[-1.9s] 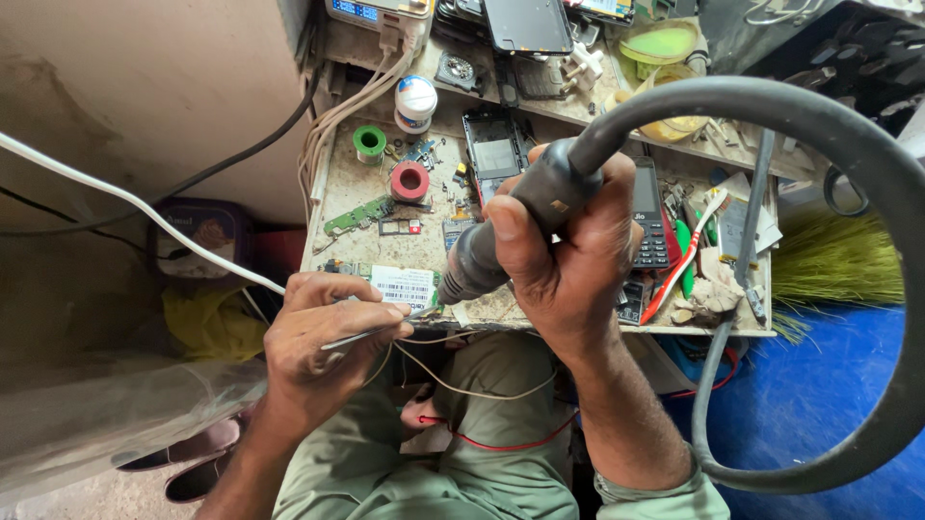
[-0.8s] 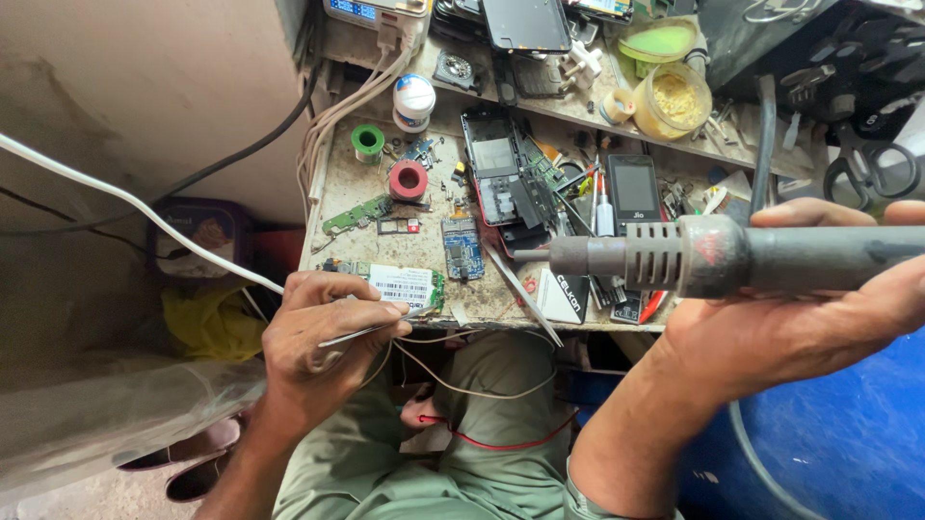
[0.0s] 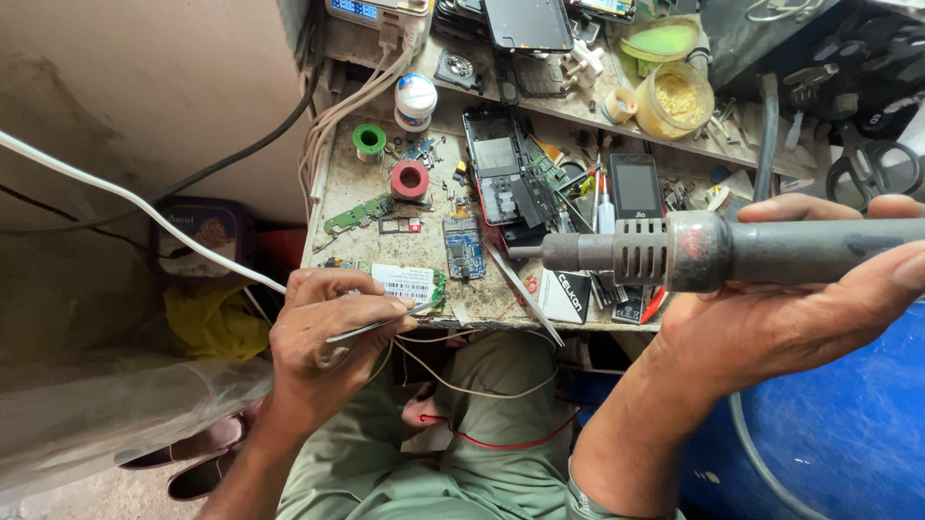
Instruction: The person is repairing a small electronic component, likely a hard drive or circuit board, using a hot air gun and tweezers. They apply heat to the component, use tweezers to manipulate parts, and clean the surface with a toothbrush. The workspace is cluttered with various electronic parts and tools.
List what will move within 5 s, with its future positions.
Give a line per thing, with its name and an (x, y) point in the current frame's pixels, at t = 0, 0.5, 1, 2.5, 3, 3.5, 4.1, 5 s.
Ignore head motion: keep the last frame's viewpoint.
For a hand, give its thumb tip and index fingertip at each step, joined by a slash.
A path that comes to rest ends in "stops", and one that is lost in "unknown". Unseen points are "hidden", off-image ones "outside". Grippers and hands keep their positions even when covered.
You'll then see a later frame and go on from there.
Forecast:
grey hot air gun: (752, 251) (758, 251) (760, 251) (757, 252) (751, 254) (605, 252) (568, 239) (568, 239)
metal tweezers: (376, 324) (374, 324) (370, 329) (374, 321) (359, 313) (370, 306) stops
left hand: (410, 321)/(401, 307) (410, 319)/(399, 308) (405, 325)/(392, 311) (407, 319)/(397, 302) (398, 315)/(380, 297) (406, 315)/(389, 295) stops
right hand: (765, 210)/outside (790, 218)/outside (920, 276)/(860, 209) (911, 284)/(858, 219) (911, 284)/(850, 220) (674, 226)/(678, 198) (613, 214)/(628, 190) (615, 216)/(630, 191)

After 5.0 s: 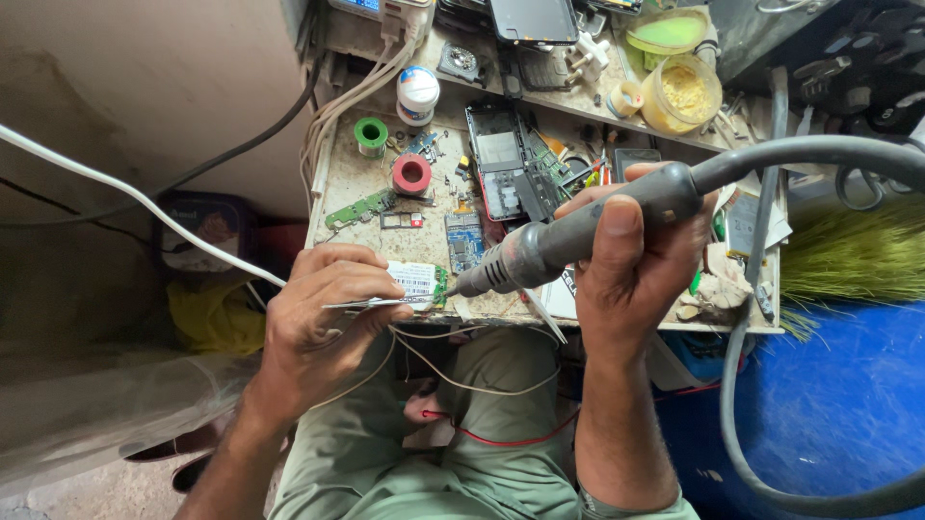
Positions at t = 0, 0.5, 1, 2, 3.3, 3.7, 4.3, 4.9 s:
grey hot air gun: (572, 235) (574, 236) (577, 235) (674, 239) (769, 237) (795, 250) (767, 255) (600, 261)
metal tweezers: (376, 302) (375, 304) (375, 303) (375, 304) (339, 301) (365, 308) stops
left hand: (409, 310)/(395, 292) (409, 312)/(395, 292) (409, 311)/(395, 293) (409, 311)/(395, 294) (393, 300)/(363, 280) (405, 312)/(386, 292) (406, 312)/(392, 295) (407, 314)/(391, 298)
right hand: (622, 213)/(637, 186) (622, 213)/(638, 186) (625, 211)/(639, 186) (796, 211)/(760, 191) (897, 262)/(841, 214) outside/(855, 242) (897, 279)/(844, 234) (672, 249)/(669, 224)

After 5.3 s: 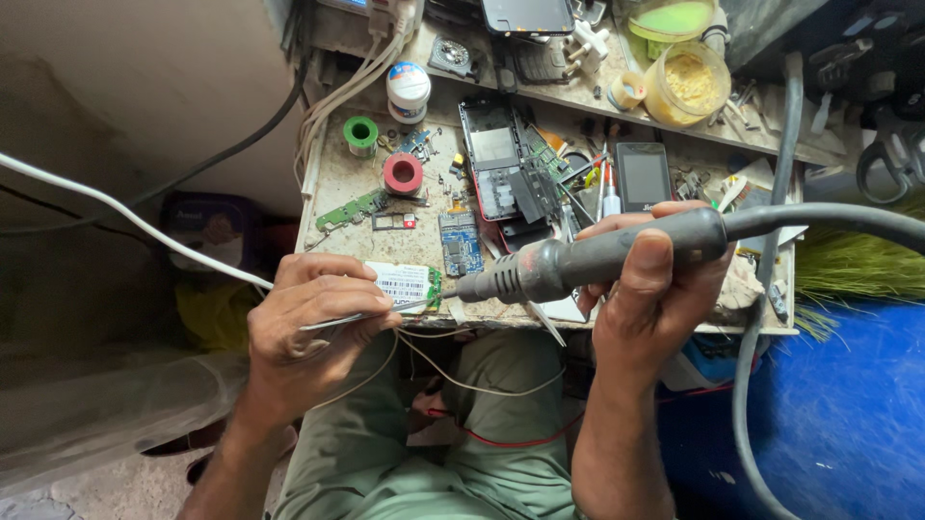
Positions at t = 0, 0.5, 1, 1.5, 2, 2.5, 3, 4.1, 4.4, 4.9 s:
grey hot air gun: (590, 260) (590, 260) (590, 261) (654, 255) (919, 230) outside outside (805, 2) stops
metal tweezers: (361, 315) (364, 315) (362, 312) (358, 311) (356, 315) (299, 360) (364, 418) (375, 416) (379, 419) (372, 406)
left hand: (401, 317)/(382, 303) (401, 317)/(385, 303) (402, 316)/(385, 301) (399, 314)/(382, 300) (395, 316)/(378, 302) (354, 351)/(317, 342) (378, 421)/(370, 409) (409, 393)/(408, 379) (414, 376)/(402, 370) (389, 389)/(384, 380)
right hand: (657, 247)/(659, 220) (657, 247)/(663, 219) (660, 245)/(665, 220) (784, 248)/(758, 220) outside/(917, 285) outside outside outside/(900, 50) (897, 97)/outside (854, 112)/(891, 82)

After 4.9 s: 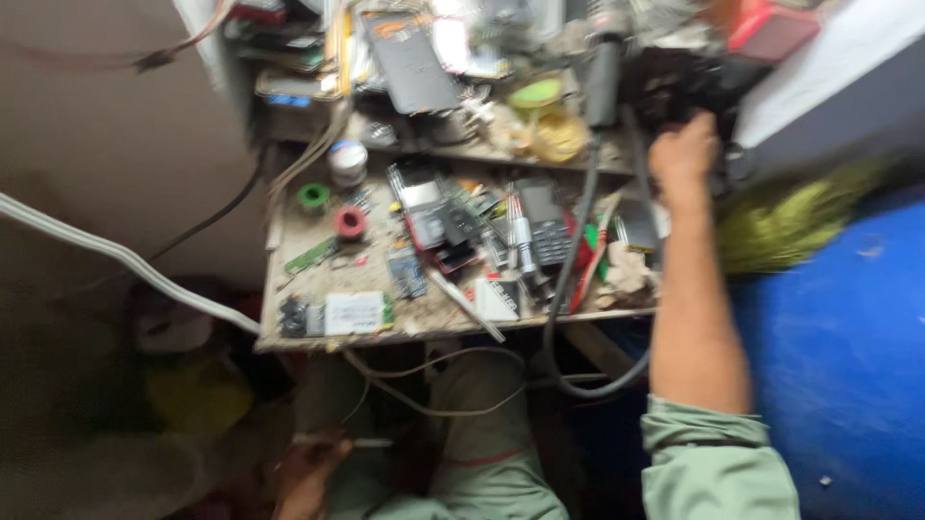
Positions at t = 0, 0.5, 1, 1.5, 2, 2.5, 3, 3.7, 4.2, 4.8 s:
metal tweezers: (344, 442) (406, 433) (464, 347) (461, 353) (449, 354) (451, 353) (462, 345) (512, 309) (492, 281) hidden
left hand: (358, 422)/(353, 417) (398, 451)/(390, 435) (357, 435)/(351, 427) (366, 406)/(356, 405) (366, 407)/(353, 411) (365, 401)/(356, 405) (360, 395)/(353, 396) (331, 337)/(327, 306) (347, 326)/(339, 303) (339, 325)/(319, 283)
right hand: (677, 130)/(693, 106) (400, 447)/(390, 407) (487, 347)/(481, 337) (464, 355)/(469, 338) (449, 352)/(456, 340) (448, 348)/(453, 337) (471, 348)/(477, 332) (512, 322)/(524, 320) (493, 294)/(504, 299) outside

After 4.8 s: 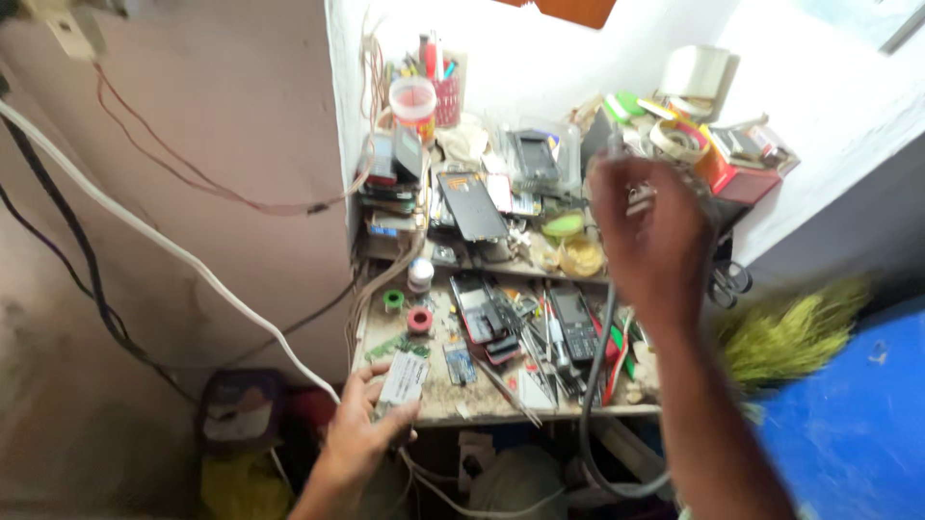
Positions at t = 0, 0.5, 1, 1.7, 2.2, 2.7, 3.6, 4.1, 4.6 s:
green circuit board with white label: (399, 387) (400, 393) (401, 399) (411, 410) (415, 420) (420, 428) (399, 399) (400, 378) (408, 428)
clear spray bottle: hidden hidden (550, 82) (528, 512) (513, 496) (497, 514) (500, 512) (624, 294) hidden
right hand: (600, 175)/(607, 174) outside (508, 88)/(565, 46) (546, 508)/(521, 432) (498, 485)/(518, 404) (471, 485)/(477, 414) (489, 487)/(499, 413) (627, 273)/(610, 238) outside

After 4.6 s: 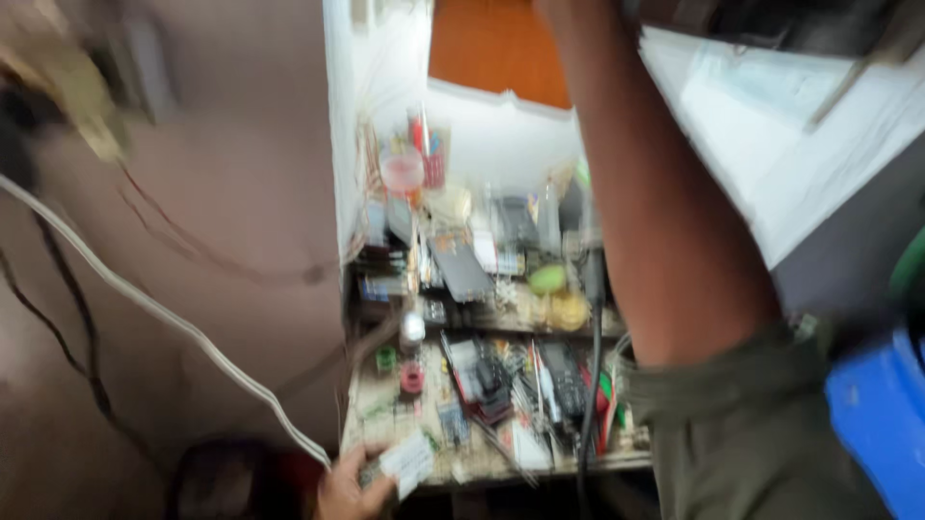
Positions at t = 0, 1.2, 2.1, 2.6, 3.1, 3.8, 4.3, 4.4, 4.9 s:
green circuit board with white label: (400, 465) (393, 445) (391, 446) (388, 442) (389, 445) (387, 443) (386, 443) (380, 443) (436, 489)
red and white toothbrush: hidden (599, 386) (453, 445) (458, 458) (455, 444) (471, 436) (450, 434) (451, 441) (479, 433)
left hand: (390, 468)/(386, 441) (385, 458)/(385, 433) (386, 459)/(387, 435) (383, 455)/(382, 431) (383, 456)/(382, 434) (384, 455)/(378, 432) (381, 456)/(377, 435) (378, 455)/(372, 432) (439, 508)/(420, 484)
right hand: outside (595, 402)/(610, 389) (471, 470)/(461, 445) (470, 478)/(462, 449) (473, 468)/(465, 441) (483, 461)/(477, 435) (470, 465)/(461, 436) (474, 466)/(465, 438) (467, 479)/(457, 470)

